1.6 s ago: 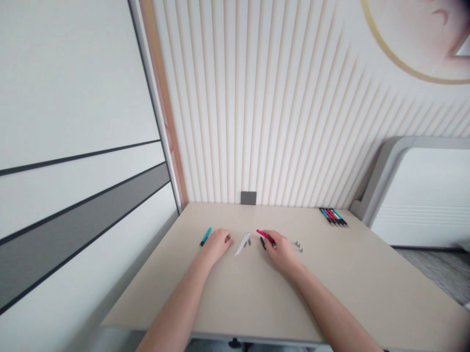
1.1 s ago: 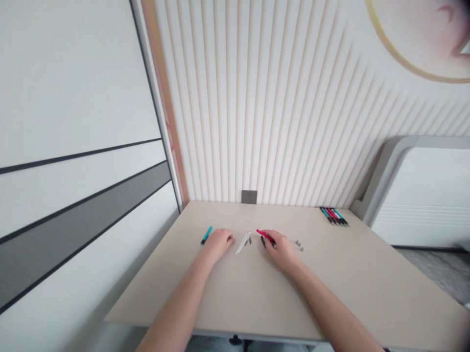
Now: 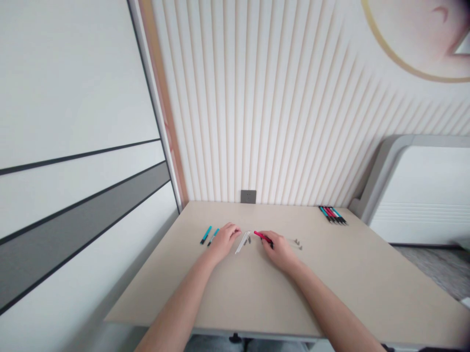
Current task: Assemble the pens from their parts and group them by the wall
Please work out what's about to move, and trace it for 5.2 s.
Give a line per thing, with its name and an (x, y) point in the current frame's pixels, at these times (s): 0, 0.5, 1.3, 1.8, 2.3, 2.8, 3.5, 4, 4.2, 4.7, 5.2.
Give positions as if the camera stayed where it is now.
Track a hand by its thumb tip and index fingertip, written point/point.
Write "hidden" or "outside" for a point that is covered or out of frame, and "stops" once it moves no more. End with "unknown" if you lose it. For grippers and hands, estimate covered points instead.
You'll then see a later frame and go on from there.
pink pen barrel: (263, 237) (258, 242) (260, 241) (260, 240) (262, 238) (263, 236) (262, 237) (257, 242) stops
white ink refill: (241, 242) (241, 242) (241, 242) (241, 242) (242, 240) (240, 235) (240, 228) (242, 224) (245, 227) (252, 228) (256, 227)
left hand: (239, 232)/(242, 236) (243, 228)/(245, 229) (249, 234)/(250, 237) (245, 232)/(247, 230) (242, 242)/(244, 239) (235, 239)/(236, 241) (236, 232)/(238, 233) (243, 226)/(244, 228) (249, 232)/(251, 233) (255, 241)/(257, 239) (255, 241)/(258, 240)
right hand: (266, 243)/(257, 236) (263, 248)/(252, 242) (264, 247)/(252, 240) (263, 246)/(253, 238) (265, 243)/(255, 234) (263, 240)/(256, 233) (260, 241)/(257, 237) (258, 248)/(253, 245) (257, 248)/(253, 247) (255, 247)/(252, 245) (255, 246)/(251, 249)

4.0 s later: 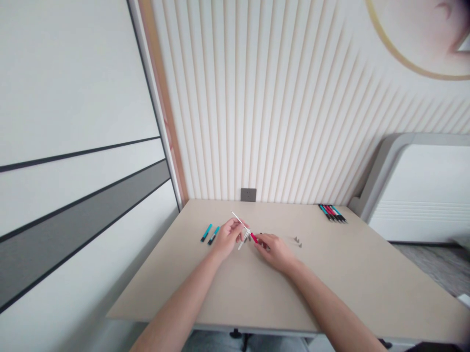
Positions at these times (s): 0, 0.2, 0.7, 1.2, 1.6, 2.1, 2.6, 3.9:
pink pen barrel: (256, 240) (256, 240) (255, 239) (253, 240) (254, 238) (246, 230) stops
white ink refill: (242, 222) (245, 224) (252, 226) (256, 225) (260, 229) stops
left hand: (243, 224)/(244, 226) (249, 230)/(250, 231) (255, 239)/(257, 237) (255, 239)/(257, 237) (253, 238)/(257, 238) (245, 232)/(252, 231) (245, 234)/(250, 230) (247, 235)/(247, 234)
right hand: (257, 245)/(253, 243) (257, 246)/(253, 244) (255, 244)/(252, 243) (255, 244)/(251, 246) (256, 241)/(252, 245) (266, 231)/(265, 221) (265, 232)/(262, 233) (266, 231)/(264, 235)

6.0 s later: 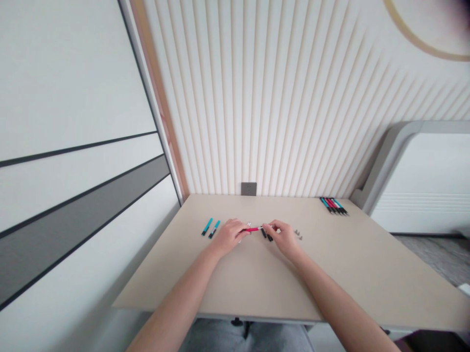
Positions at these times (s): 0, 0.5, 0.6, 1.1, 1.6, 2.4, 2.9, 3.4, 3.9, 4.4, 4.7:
pink pen barrel: (250, 230) (247, 225) (242, 221) (241, 223) (245, 225) (245, 226) (249, 231) (237, 222) (237, 222) (240, 222) (241, 224)
white ink refill: (260, 228) (259, 226) (258, 222) (258, 221) (260, 221) (257, 227) (258, 231) (250, 219) (250, 218) (254, 219) (255, 223)
left hand: (250, 233)/(251, 232) (247, 228)/(248, 227) (242, 223)/(243, 222) (241, 225)/(244, 223) (242, 228)/(250, 223) (242, 228)/(250, 225) (248, 233)/(251, 232) (237, 223)/(240, 220) (238, 224)/(240, 222) (241, 224)/(244, 223) (241, 225)/(245, 224)
right hand: (265, 225)/(265, 233) (266, 225)/(264, 229) (268, 223)/(267, 226) (270, 222)/(268, 224) (270, 221)/(269, 224) (267, 226)/(265, 229) (261, 229)/(264, 241) (259, 231)/(254, 227) (253, 236)/(247, 236) (253, 237)/(250, 236) (254, 237)/(252, 236)

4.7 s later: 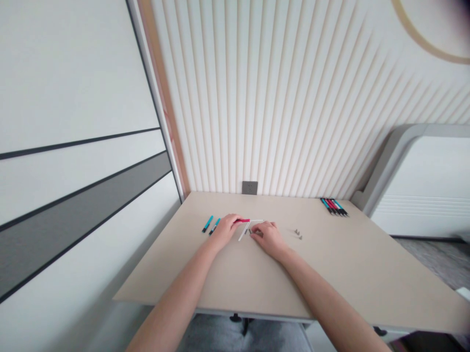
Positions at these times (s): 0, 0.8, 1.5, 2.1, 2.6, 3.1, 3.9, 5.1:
small metal spring: (252, 231) (267, 218) (266, 218) (268, 217) (267, 217) (264, 221) (261, 221) (260, 219)
black pen grip section: (264, 230) (264, 230) (264, 230) (264, 230) (264, 230) (264, 230) (264, 230) (271, 215)
right hand: (254, 235)/(252, 233) (267, 220)/(267, 218) (268, 218)/(269, 218) (273, 215)/(272, 215) (271, 217)/(271, 216) (267, 220)/(267, 220) (268, 222)/(264, 224) (275, 215)/(276, 213)

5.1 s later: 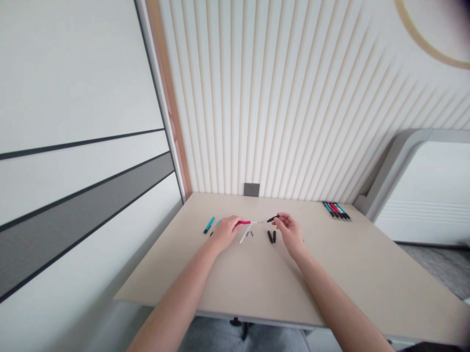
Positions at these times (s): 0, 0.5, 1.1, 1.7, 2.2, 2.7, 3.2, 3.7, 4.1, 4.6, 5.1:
pink pen barrel: (243, 223) (246, 225) (248, 227) (248, 226) (249, 227) (246, 220) (247, 219) (248, 219) (250, 223) (252, 227) (250, 224)
black pen grip section: (272, 218) (263, 224) (262, 227) (261, 226) (262, 228) (263, 228) (264, 227) stops
left hand: (243, 224)/(246, 224) (245, 227)/(248, 226) (248, 230)/(251, 229) (248, 229)/(250, 228) (248, 229)/(252, 230) (245, 223)/(239, 208) (242, 220)/(241, 210) (243, 222)/(244, 218) (246, 224)/(245, 225) (249, 229)/(247, 229) (246, 226)/(244, 226)
right hand: (276, 218)/(278, 216) (267, 225)/(269, 222) (265, 229)/(265, 228) (265, 228)/(262, 224) (264, 230)/(261, 235) (264, 231)/(260, 230) (265, 231)/(262, 231) (268, 227)/(265, 238) (268, 226)/(266, 231) (271, 225)/(270, 234) (294, 231)/(294, 229)

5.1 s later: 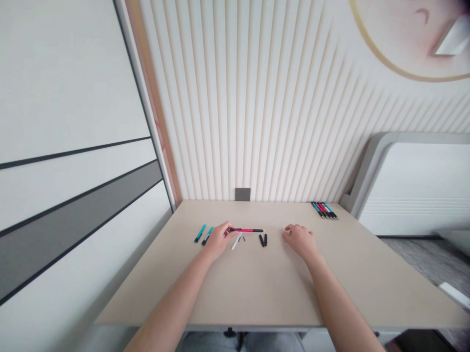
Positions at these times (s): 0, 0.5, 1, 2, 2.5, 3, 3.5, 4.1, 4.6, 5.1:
black pen grip section: (258, 231) (256, 229) (256, 227) (256, 232) (257, 230) (255, 226) (256, 229) (243, 241) (248, 239) (257, 227)
silver cone pen tip: hidden (278, 223) (263, 227) (263, 233) (263, 230) (263, 226) (263, 230) (244, 249) (250, 247) hidden
left hand: (238, 232)/(236, 232) (236, 231)/(235, 231) (234, 230)/(235, 229) (237, 232)/(236, 231) (237, 230)/(235, 231) (235, 230)/(235, 229) (236, 228)/(234, 226) (244, 230)/(245, 225) (248, 234)/(248, 229) (234, 221)/(232, 215)
right hand: (286, 233)/(286, 231) (279, 227)/(276, 227) (262, 229)/(261, 226) (262, 229)/(260, 228) (264, 226)/(263, 236) (263, 230)/(262, 229) (264, 231)/(263, 240) (250, 241)/(249, 239) (250, 246)/(251, 221) (261, 229)/(258, 229)

